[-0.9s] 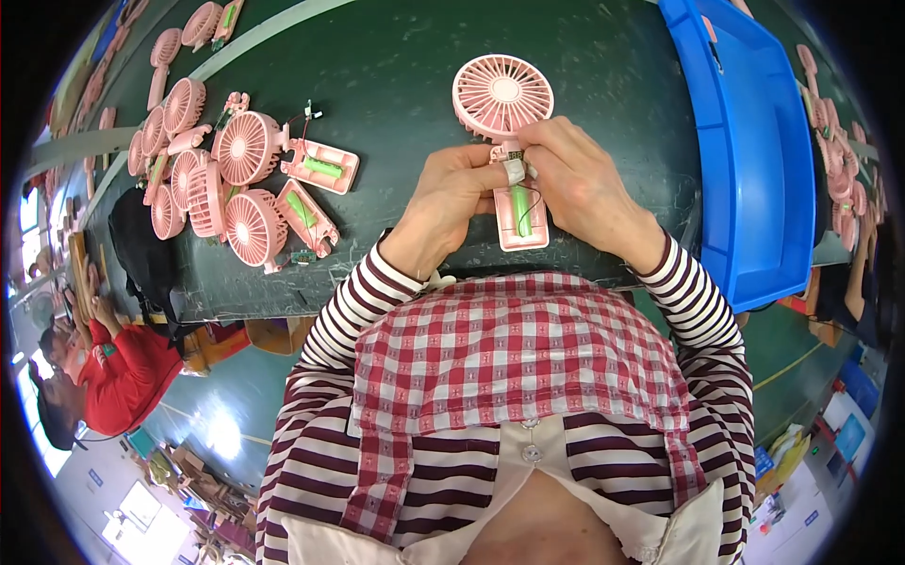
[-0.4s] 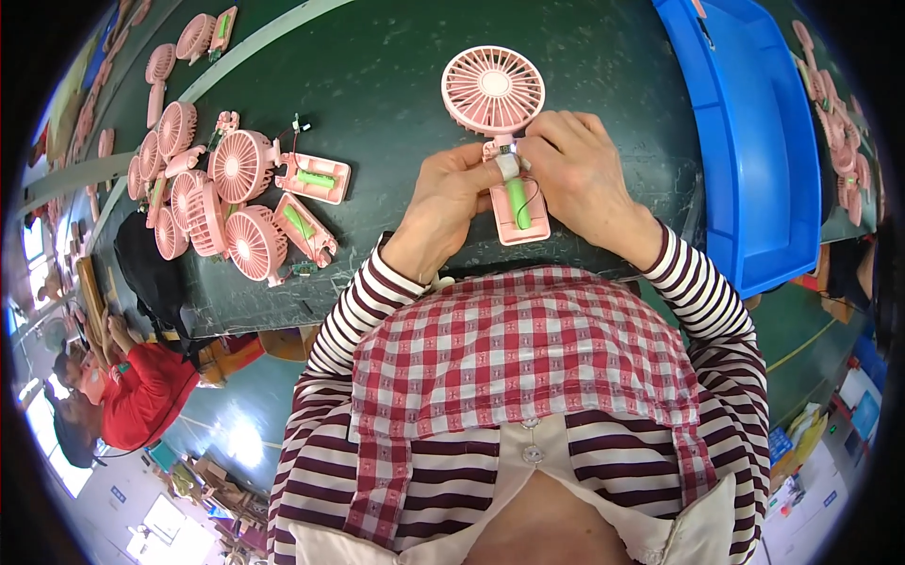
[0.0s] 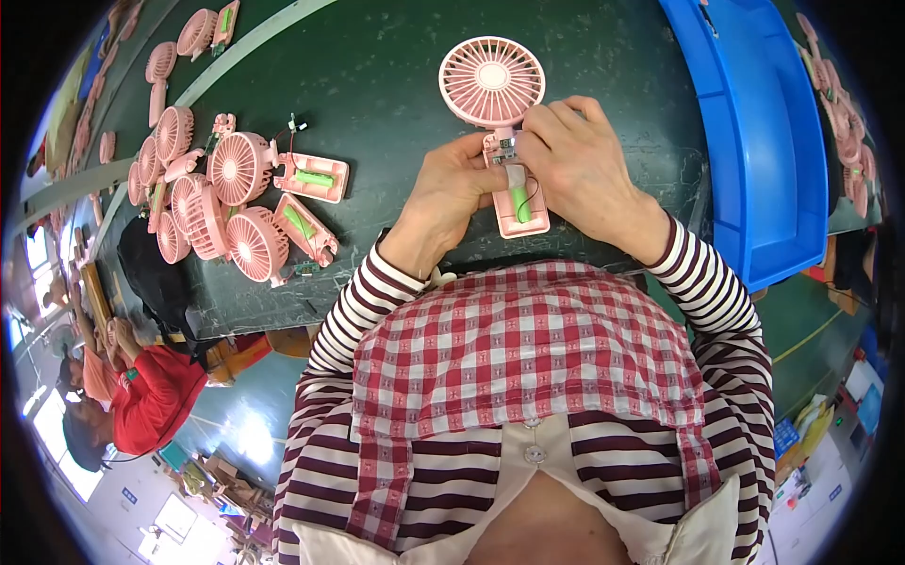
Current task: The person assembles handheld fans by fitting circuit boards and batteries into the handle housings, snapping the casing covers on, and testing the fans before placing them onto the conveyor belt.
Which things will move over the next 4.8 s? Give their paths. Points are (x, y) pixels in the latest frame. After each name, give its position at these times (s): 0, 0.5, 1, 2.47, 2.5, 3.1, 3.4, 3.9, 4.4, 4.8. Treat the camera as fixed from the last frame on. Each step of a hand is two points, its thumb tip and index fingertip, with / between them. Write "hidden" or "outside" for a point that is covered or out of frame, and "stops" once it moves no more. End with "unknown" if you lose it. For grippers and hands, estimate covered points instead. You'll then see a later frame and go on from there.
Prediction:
pink handheld fan with green battery: (502, 127) (507, 126) (509, 126) (501, 122) (501, 123) (475, 84) (473, 101) (467, 111) (479, 107) (499, 108)
pink handle casing cover: hidden hidden hidden hidden hidden hidden (745, 186) (724, 162) (650, 211) (557, 296)
left hand: (516, 171)/(519, 143) (523, 178)/(524, 145) (529, 177)/(530, 148) (505, 142)/(515, 139) (506, 141)/(516, 139) (496, 108)/(498, 91) (492, 126)/(494, 107) (470, 122)/(483, 116) (487, 121)/(502, 117) (506, 120)/(520, 121)
right hand: (532, 162)/(534, 149) (536, 167)/(532, 150) (543, 161)/(535, 148) (537, 155)/(532, 145) (537, 154)/(531, 144) (525, 130)/(521, 102) (524, 148)/(536, 114) (726, 175)/(735, 159) (676, 221)/(670, 197) (596, 310)/(542, 281)

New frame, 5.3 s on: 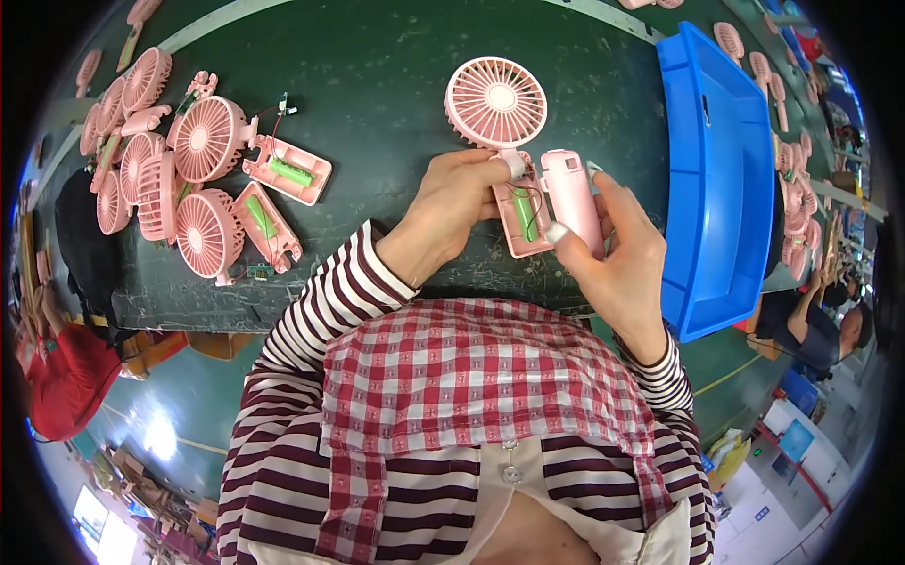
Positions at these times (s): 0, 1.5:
pink handle casing cover: (571, 201) (520, 194)
left hand: (515, 160)/(524, 164) (499, 132)/(523, 155)
right hand: (562, 234)/(587, 178) (516, 219)/(536, 178)

